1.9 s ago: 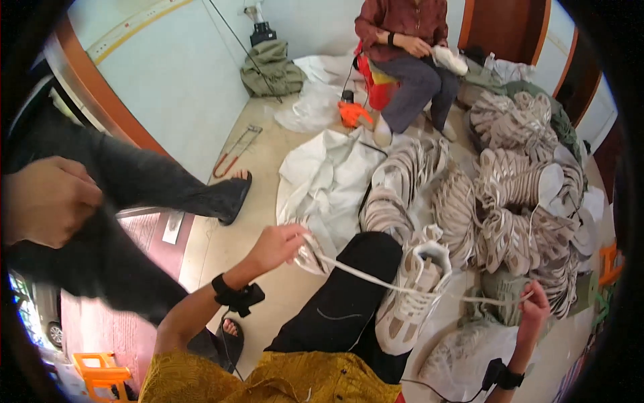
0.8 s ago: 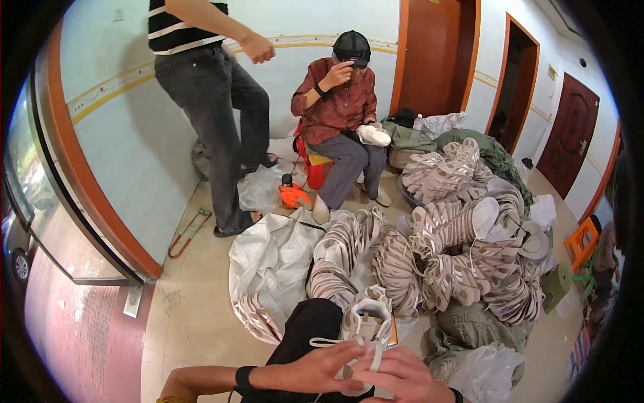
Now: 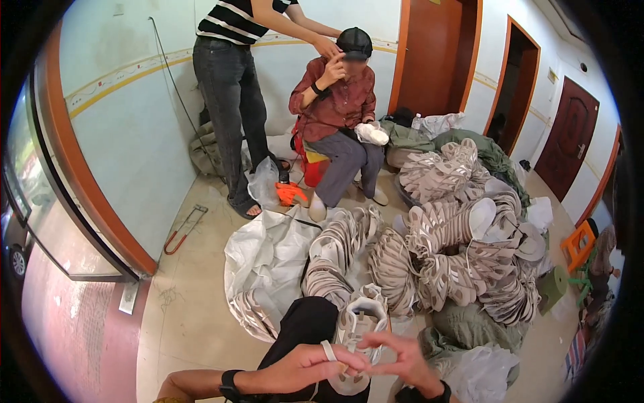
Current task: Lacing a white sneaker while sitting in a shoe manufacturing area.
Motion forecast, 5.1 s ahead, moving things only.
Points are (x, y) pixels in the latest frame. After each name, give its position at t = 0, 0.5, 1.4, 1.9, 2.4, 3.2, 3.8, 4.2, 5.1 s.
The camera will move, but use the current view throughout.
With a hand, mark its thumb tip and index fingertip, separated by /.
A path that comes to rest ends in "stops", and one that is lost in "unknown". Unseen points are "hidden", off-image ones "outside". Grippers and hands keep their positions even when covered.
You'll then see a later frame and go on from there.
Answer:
white flat shoelace: (347, 357) (343, 351) (351, 349) (351, 346) (350, 346) (382, 344) (446, 344) (372, 348) (384, 347)
left hand: (341, 372)/(360, 372) (335, 370)/(356, 363) (332, 365)/(349, 361) (239, 297)/(258, 296) (176, 263)/(193, 262) (142, 237)/(149, 224) unknown
right hand: (366, 374)/(365, 335) (350, 376)/(348, 341) (377, 352)/(375, 335) (459, 319)/(469, 296) (526, 311)/(529, 294) (552, 309)/(556, 301) outside outside outside

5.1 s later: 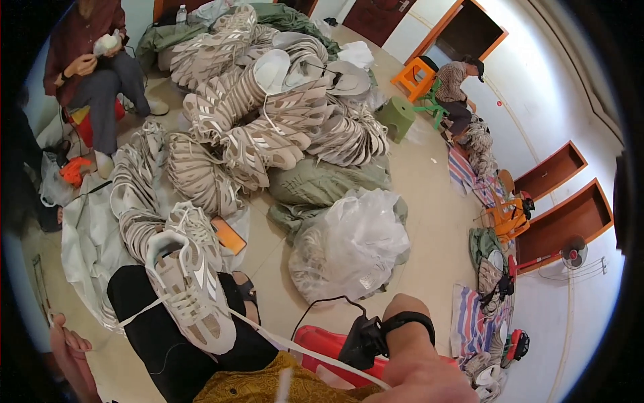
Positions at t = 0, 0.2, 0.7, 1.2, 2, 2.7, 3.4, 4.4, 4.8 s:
white flat shoelace: (186, 301) (188, 302) (196, 301) (191, 300) (179, 302) (174, 311) (172, 310) (195, 309) (194, 304)
left hand: (54, 324)/(61, 313) (59, 325)/(67, 316) (61, 330)/(69, 321) (75, 337)/(83, 330) (123, 343)/(136, 328) (173, 343)/(185, 340) (165, 341)/(174, 336) (191, 357)/(192, 350) (189, 370)/(191, 350)
right hand: outside outside outside/(247, 399) (230, 402)/(227, 389) (188, 361)/(180, 350) (178, 326)/(162, 312) (182, 312)/(172, 299) (170, 382)/(163, 376) (199, 377)/(185, 372)

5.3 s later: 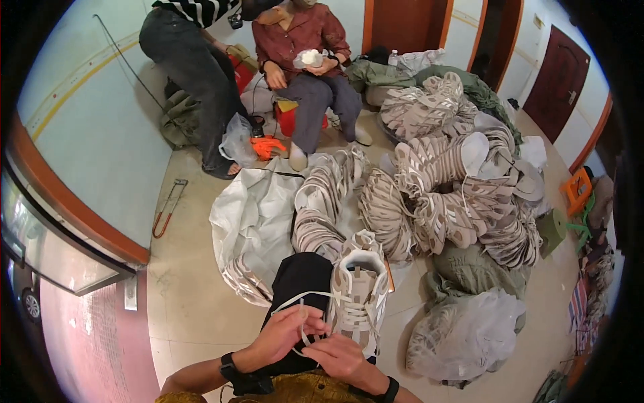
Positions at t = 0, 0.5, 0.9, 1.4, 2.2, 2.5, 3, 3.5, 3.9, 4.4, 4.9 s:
white flat shoelace: (342, 308) (336, 297) (360, 310) (361, 312) (354, 313) (353, 310) (351, 310) (348, 313) (350, 316) (348, 314) (346, 312)
left hand: (301, 311)/(317, 315) (262, 290)/(274, 282) (281, 284)/(291, 275) (291, 296)/(299, 286) (346, 306)/(352, 299) (339, 306)/(350, 296) (341, 295)/(345, 289) (342, 298)/(344, 294) (347, 299)/(347, 294) (341, 297)/(341, 293) (333, 293)/(333, 293)
right hand: (315, 358)/(305, 349) (326, 332)/(326, 322) (400, 287)/(404, 287) (399, 286)/(398, 279) (366, 295)/(365, 291) (370, 296)/(368, 291) (367, 294)/(369, 294) (361, 298)/(361, 296) stops

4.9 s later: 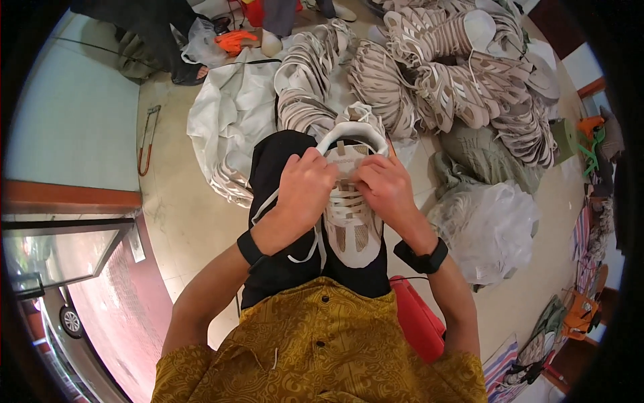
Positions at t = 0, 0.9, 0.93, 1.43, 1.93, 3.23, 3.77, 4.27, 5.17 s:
white and beige sneaker: (351, 196) (351, 196) (352, 195) (353, 197) (365, 201) (364, 199) stops
white flat shoelace: (346, 201) (347, 205) (348, 204) (349, 205) (360, 209) stops
left hand: (327, 179)/(327, 179) (332, 182)/(331, 179) (332, 183)/(331, 179) (337, 188)/(338, 184) (345, 184)/(350, 181) (346, 185)/(346, 183) (341, 187)/(343, 184) (347, 191)/(354, 180) (349, 187)/(361, 167)
right hand: (362, 182)/(360, 179) (358, 186)/(357, 185) (358, 187)/(357, 185) (360, 188)/(358, 186) (374, 191)/(375, 188) (371, 186)/(370, 182) (366, 188)/(366, 183) (370, 188)/(370, 184) (365, 188)/(363, 176)

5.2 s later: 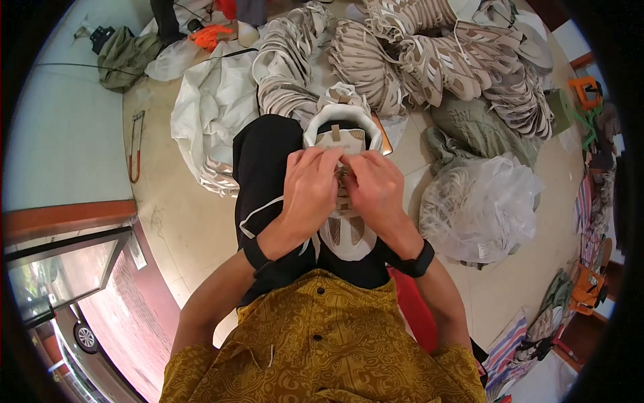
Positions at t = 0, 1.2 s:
left hand: (332, 174)/(342, 151) (331, 209)/(344, 192)
right hand: (350, 173)/(346, 161) (359, 160)/(343, 140)

